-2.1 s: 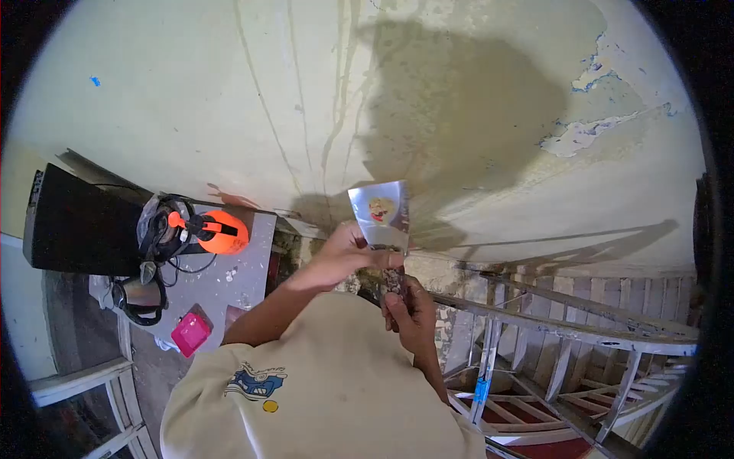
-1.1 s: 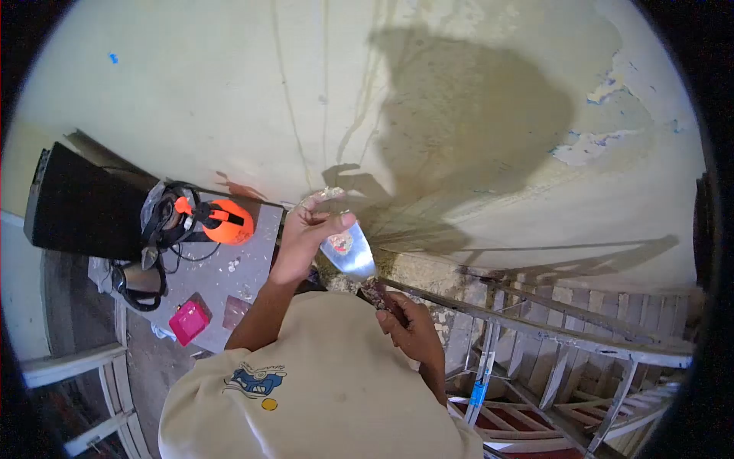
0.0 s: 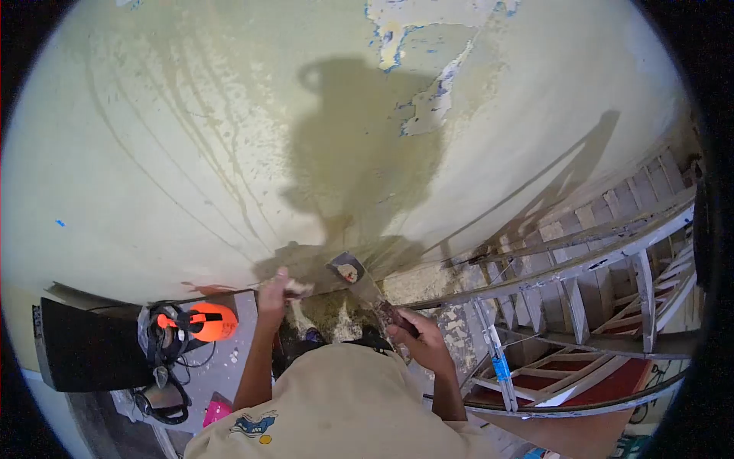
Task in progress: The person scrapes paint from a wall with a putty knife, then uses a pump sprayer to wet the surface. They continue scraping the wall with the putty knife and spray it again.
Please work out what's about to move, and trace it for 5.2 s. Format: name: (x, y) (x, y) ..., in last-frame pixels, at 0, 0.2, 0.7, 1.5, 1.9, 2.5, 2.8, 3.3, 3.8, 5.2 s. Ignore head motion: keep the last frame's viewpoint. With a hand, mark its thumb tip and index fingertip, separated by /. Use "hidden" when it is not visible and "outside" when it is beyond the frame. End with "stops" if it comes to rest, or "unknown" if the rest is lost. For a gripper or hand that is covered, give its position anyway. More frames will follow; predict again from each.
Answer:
metal putty knife with dark red handle: (367, 293) (379, 282) (398, 260) (413, 172) (416, 181) (423, 180) (421, 186) (428, 185) (436, 179) (446, 180)
left hand: (287, 274)/(298, 274) (313, 281)/(307, 265) (329, 305)/(342, 293) (404, 248)/(371, 208) (424, 237)/(415, 232) (415, 213)/(421, 232) (410, 224)/(422, 240) (418, 224)/(428, 242) (426, 215)/(433, 234) (438, 214)/(448, 235)
right hand: (394, 328)/(394, 310) (397, 322)/(398, 306) (370, 292)/(369, 274) (432, 142)/(420, 143) (432, 141)/(410, 143) (442, 139)/(423, 147) (443, 143)/(424, 159) (447, 138)/(442, 167) (455, 133)/(443, 156) (463, 129)/(451, 153)

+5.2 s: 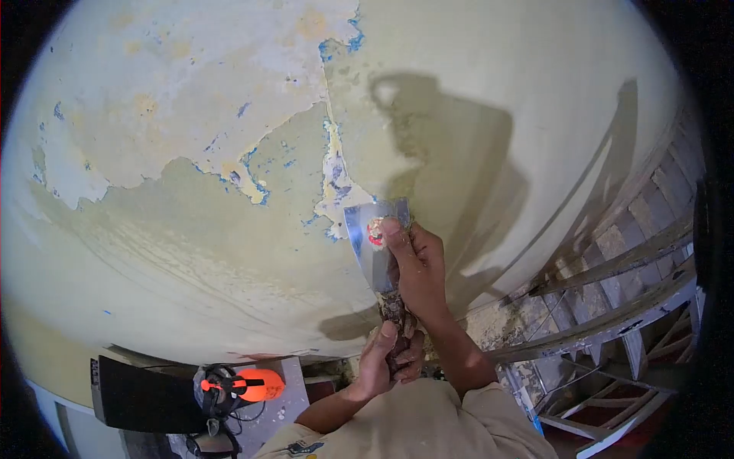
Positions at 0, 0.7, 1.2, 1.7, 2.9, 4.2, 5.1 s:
metal putty knife with dark red handle: (385, 283) (384, 274) (388, 274) (378, 269) (375, 265) (388, 287) (400, 257)
left hand: (380, 322)/(409, 335) (380, 314)/(409, 330) (386, 317)/(416, 331) (379, 311)/(405, 327) (370, 309)/(403, 330) (385, 331)/(406, 327) (373, 191)/(405, 200)
right hand: (389, 222)/(387, 251) (389, 205)/(380, 234) (388, 202)/(386, 236) (386, 196)/(371, 211) (375, 186)/(369, 219) (452, 289)/(444, 284) (422, 322)/(398, 293)

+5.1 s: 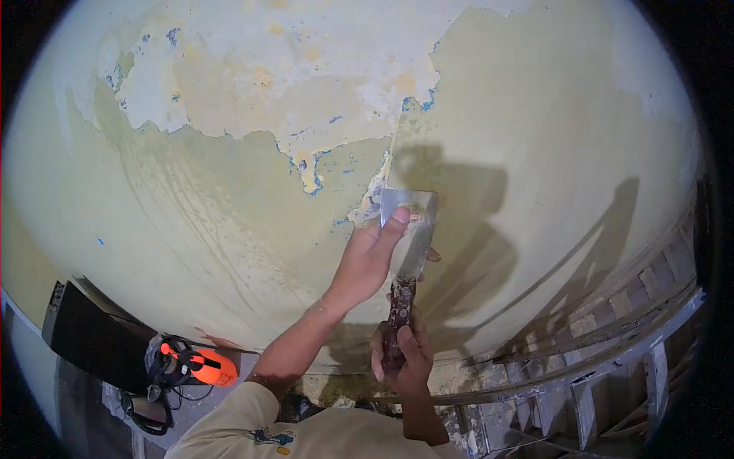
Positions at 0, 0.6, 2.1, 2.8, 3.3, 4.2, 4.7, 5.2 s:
metal putty knife with dark red handle: (406, 269) (404, 269) (409, 253) (410, 254) (411, 249) (413, 234) (422, 226) (412, 227)
left hand: (404, 211)/(421, 228) (405, 207)/(419, 225) (406, 187)/(420, 213) (411, 188)/(424, 211) (415, 180)/(425, 205) (417, 162)/(426, 186) (427, 144)/(439, 180) (422, 150)/(428, 187)
right hand: (409, 326)/(392, 302) (401, 326)/(388, 308) (401, 318)/(389, 300) (402, 320)/(385, 297) (404, 313)/(386, 293) (400, 302)/(384, 283) (412, 299)/(395, 269) (393, 291)/(380, 261)

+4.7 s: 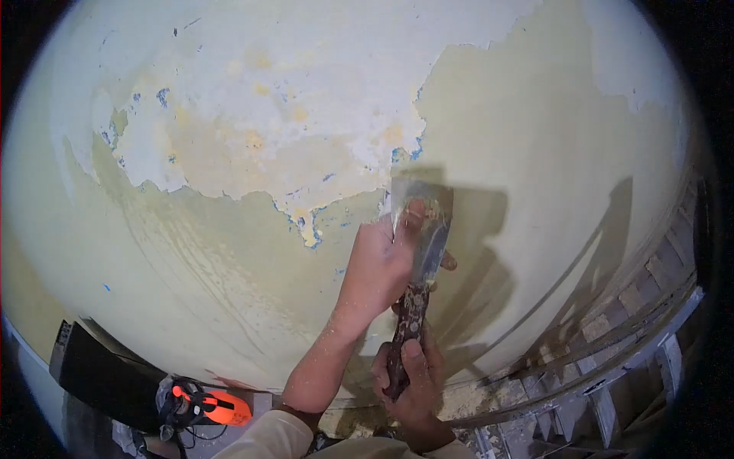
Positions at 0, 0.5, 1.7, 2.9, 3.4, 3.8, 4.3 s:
metal putty knife with dark red handle: (420, 272) (410, 273) (415, 343) (287, 98) (276, 50) (264, 21) (284, 30)
left hand: (418, 194)/(433, 224) (414, 200)/(424, 231) (384, 402)/(383, 365) (236, 79)/(209, 84) outside/(201, 16) outside/(188, 2) outside
right hand: (415, 341)/(398, 312) (397, 335)/(383, 306) (400, 372)/(402, 359) (282, 101)/(296, 90) (252, 43)/(295, 43) (263, 26)/(301, 34) (282, 38)/(301, 35)

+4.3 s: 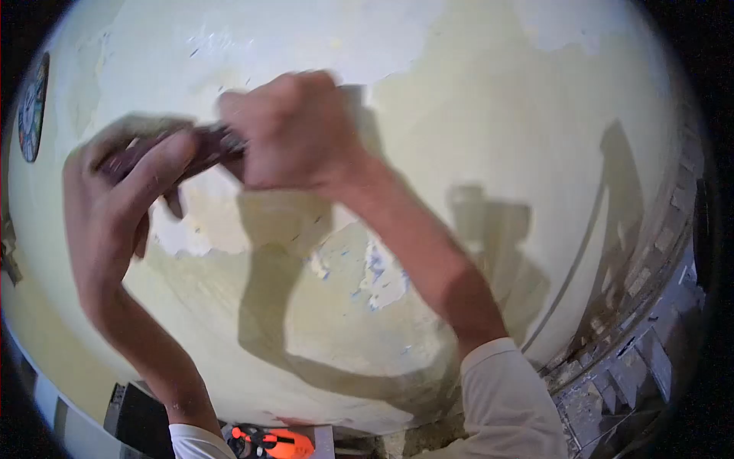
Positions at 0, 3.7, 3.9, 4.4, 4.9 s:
metal putty knife with dark red handle: (235, 140) (307, 45) (319, 60) (289, 64) (310, 271)
right hand: (240, 139)/(251, 132) (240, 21)/(266, 32) (240, 35)/(267, 44) (243, 68)/(275, 74) (325, 282)/(329, 262)

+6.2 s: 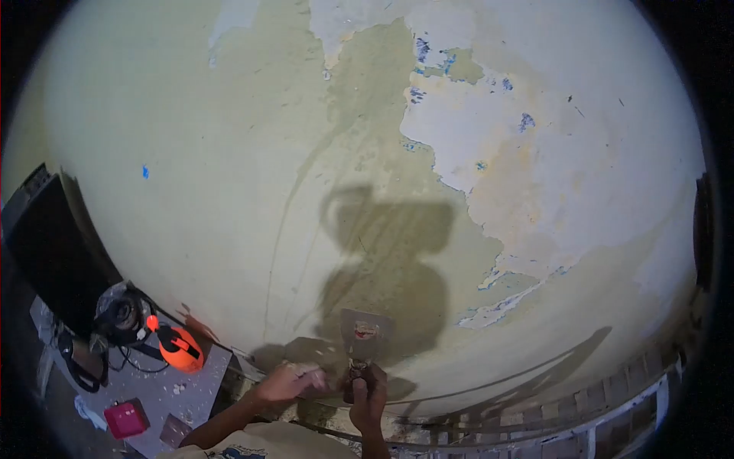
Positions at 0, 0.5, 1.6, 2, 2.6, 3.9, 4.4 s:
metal putty knife with dark red handle: (361, 353) (382, 369) (352, 402) (294, 406) outside outside outside
left hand: (319, 378)/(320, 381) (281, 310)/(283, 284) (326, 422)/(337, 414) (295, 420)/(301, 412) outside outside outside
right hand: (359, 380)/(358, 364) (355, 400)/(380, 384) (351, 425)/(363, 415) (308, 422)/(311, 416) (285, 391)/(290, 392) (146, 321)/(150, 318) (147, 323)/(150, 320)

